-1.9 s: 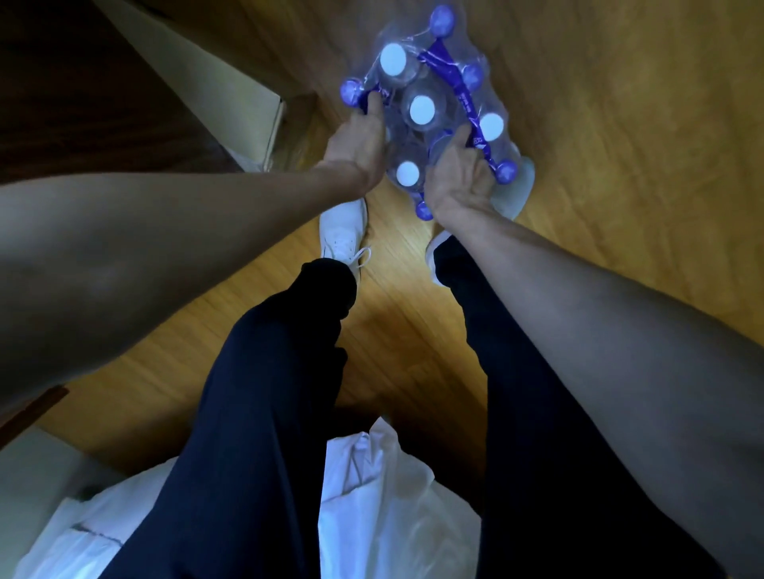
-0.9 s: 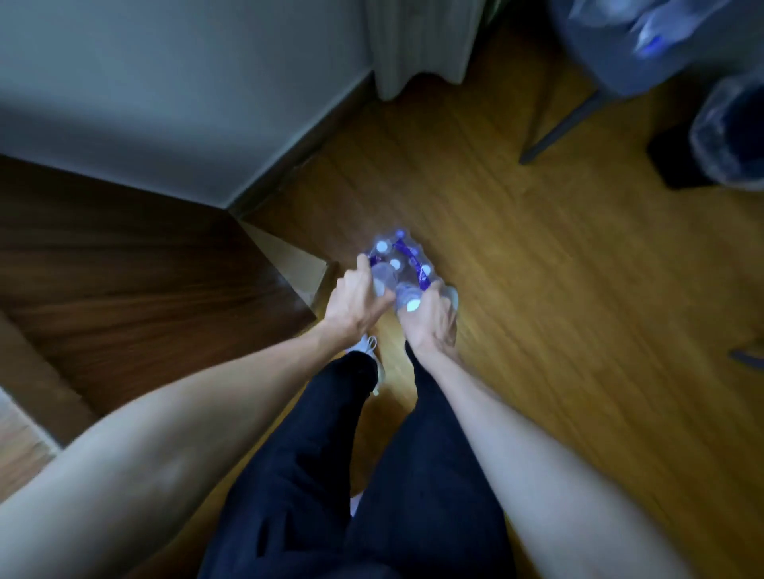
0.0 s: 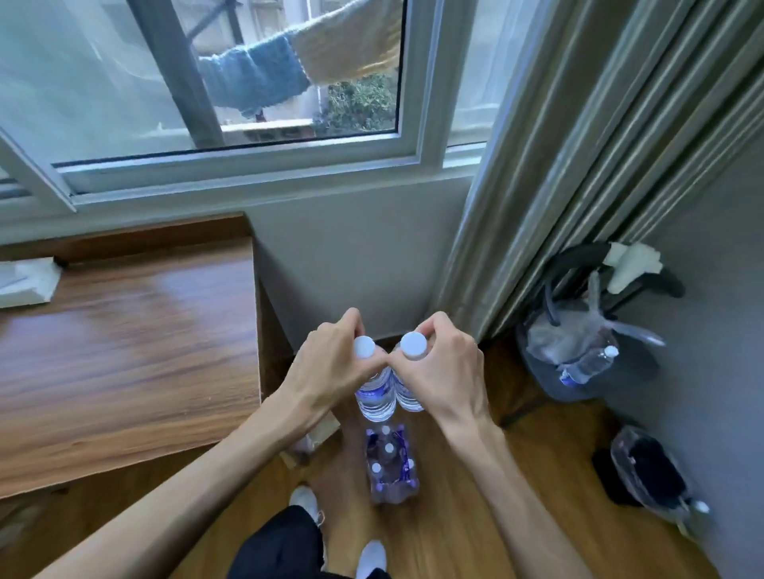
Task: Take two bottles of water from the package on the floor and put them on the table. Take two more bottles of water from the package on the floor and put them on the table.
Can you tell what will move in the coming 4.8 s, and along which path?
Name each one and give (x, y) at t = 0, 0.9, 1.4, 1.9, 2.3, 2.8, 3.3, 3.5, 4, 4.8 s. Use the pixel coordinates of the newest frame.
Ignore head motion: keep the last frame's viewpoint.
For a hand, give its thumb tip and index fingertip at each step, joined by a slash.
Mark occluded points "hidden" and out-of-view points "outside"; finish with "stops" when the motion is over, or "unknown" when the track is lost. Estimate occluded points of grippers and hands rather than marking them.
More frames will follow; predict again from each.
clear water bottle with blue label: (374, 388) outside outside outside outside outside outside outside outside outside
clear water bottle with blue label: (408, 380) (95, 387) outside outside outside outside outside outside outside outside
left hand: (383, 352)/(350, 343) outside outside outside outside outside outside outside outside outside
right hand: (388, 347)/(418, 340) outside outside outside outside outside outside outside outside outside

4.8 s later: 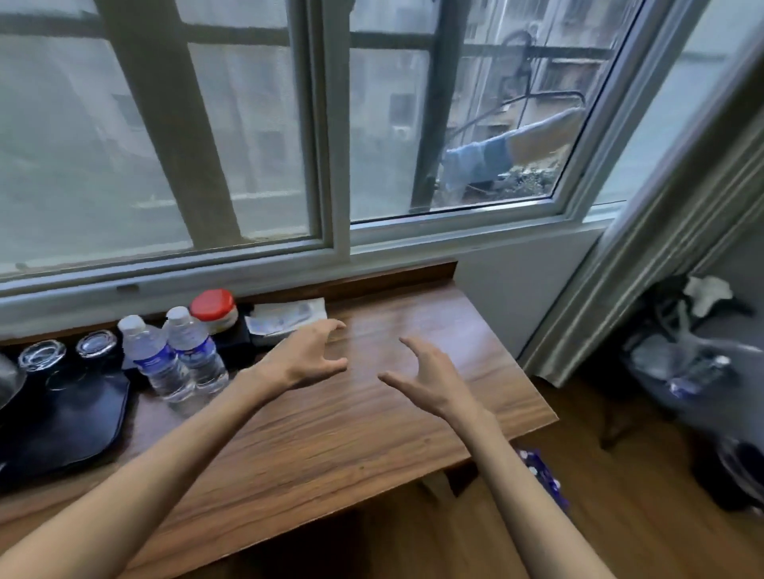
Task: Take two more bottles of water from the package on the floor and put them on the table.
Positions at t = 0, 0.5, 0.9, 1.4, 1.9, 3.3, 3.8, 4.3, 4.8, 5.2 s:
clear water bottle with blue label: hidden hidden hidden (550, 479) (550, 479) (546, 476) (625, 414) (676, 360) (617, 353) (512, 409)
clear water bottle with blue label: hidden hidden hidden (556, 461) (556, 461) (553, 470) (639, 416) (697, 366) (630, 358) (526, 399)
left hand: (348, 361)/(343, 324) (511, 396)/(506, 359) (594, 387)/(584, 363) (619, 391)/(603, 375) (591, 438)/(578, 435) (551, 474)/(540, 468) (631, 415)/(623, 405) (670, 347)/(660, 343) (607, 331)/(599, 331) (500, 377)/(488, 382)
right hand: (379, 370)/(402, 331) (558, 422)/(573, 400) (630, 420)/(640, 409) (652, 417)/(659, 411) (604, 460)/(608, 461) (553, 466)/(557, 465) (635, 413)/(649, 413) (686, 352)/(706, 347) (624, 338)/(638, 327) (511, 375)/(527, 363)

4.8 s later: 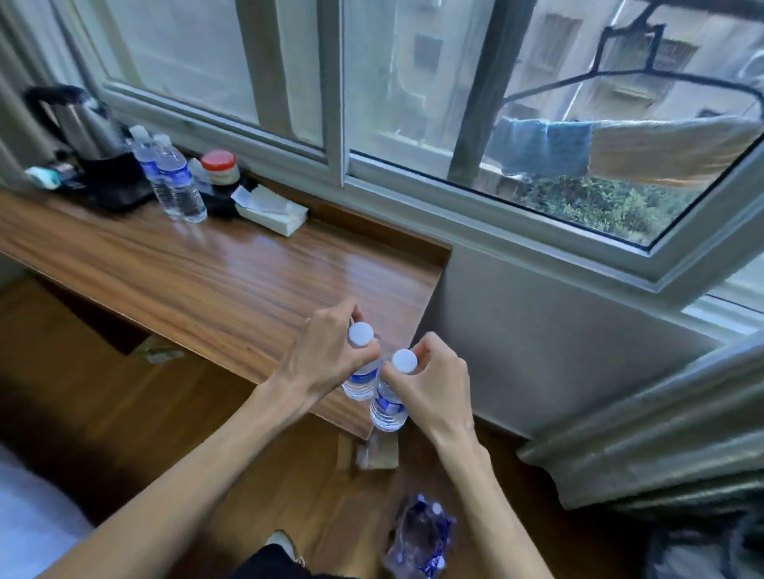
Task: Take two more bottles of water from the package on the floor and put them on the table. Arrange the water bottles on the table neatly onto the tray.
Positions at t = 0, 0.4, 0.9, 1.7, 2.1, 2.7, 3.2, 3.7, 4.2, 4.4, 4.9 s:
clear water bottle with blue label: (361, 368) (204, 316) (110, 260) (68, 181) (68, 164) (97, 160) (101, 161) (120, 172) (125, 173) (124, 172) (71, 152)
clear water bottle with blue label: (392, 396) (246, 332) (150, 266) (97, 191) (99, 175) (119, 169) (122, 170) (136, 177) (158, 191) (156, 190) (100, 166)
left hand: (376, 341)/(358, 331) (224, 288)/(202, 279) (127, 234)/(106, 225) (91, 167)/(76, 156) (89, 150)/(82, 143) (116, 146)/(107, 137) (121, 147)/(112, 138) (116, 181)/(120, 152) (128, 191)/(138, 180) (130, 191)/(137, 178) (84, 177)/(81, 157)
right hand: (389, 364)/(419, 369) (234, 294)/(260, 298) (140, 236)/(163, 238) (98, 167)/(113, 171) (100, 152)/(114, 160) (128, 150)/(132, 149) (124, 151)/(139, 153) (121, 181)/(160, 177) (135, 201)/(167, 194) (136, 198)/(162, 194) (87, 176)/(112, 169)

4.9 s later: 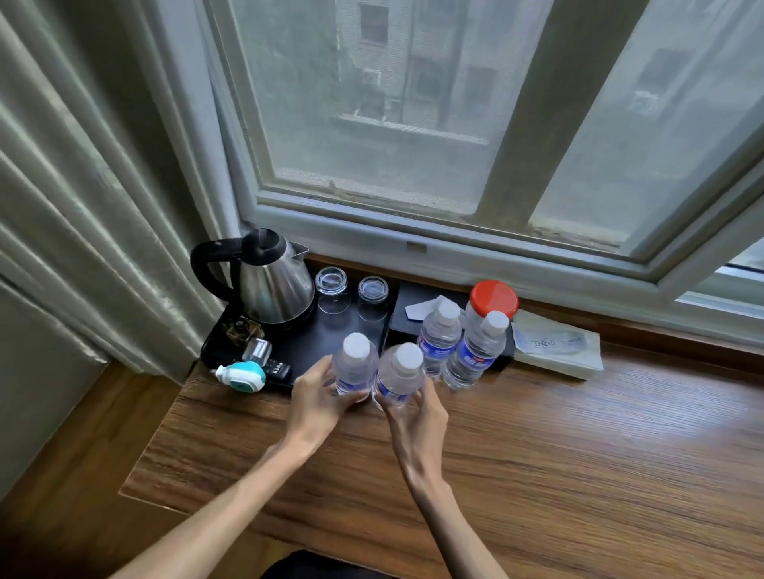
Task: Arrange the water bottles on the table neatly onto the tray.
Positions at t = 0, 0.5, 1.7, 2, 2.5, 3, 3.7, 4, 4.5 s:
clear water bottle with blue label: (438, 340) (438, 340) (438, 340) (438, 340) (436, 342) (364, 362) (314, 329) (317, 322) (319, 323)
clear water bottle with blue label: (475, 351) (475, 351) (475, 351) (475, 351) (477, 350) (408, 369) (350, 339) (353, 331) (354, 330)
clear water bottle with blue label: (355, 368) (319, 308) (322, 283) stops
clear water bottle with blue label: (398, 376) (354, 318) (356, 291) stops
left hand: (370, 397)/(354, 364) (337, 338)/(322, 320) (350, 371)/(344, 349) (427, 366)/(411, 330) (453, 366)/(434, 341) (384, 385)/(362, 359) (328, 357)/(308, 339) (331, 348)/(311, 330) (333, 351)/(311, 333)
right hand: (376, 395)/(402, 371) (338, 334)/(358, 325) (377, 370)/(394, 358) (447, 373)/(477, 369) (449, 366)/(468, 358) (384, 383)/(410, 372) (328, 360)/(353, 343) (333, 352)/(357, 337) (332, 351)/(357, 333)

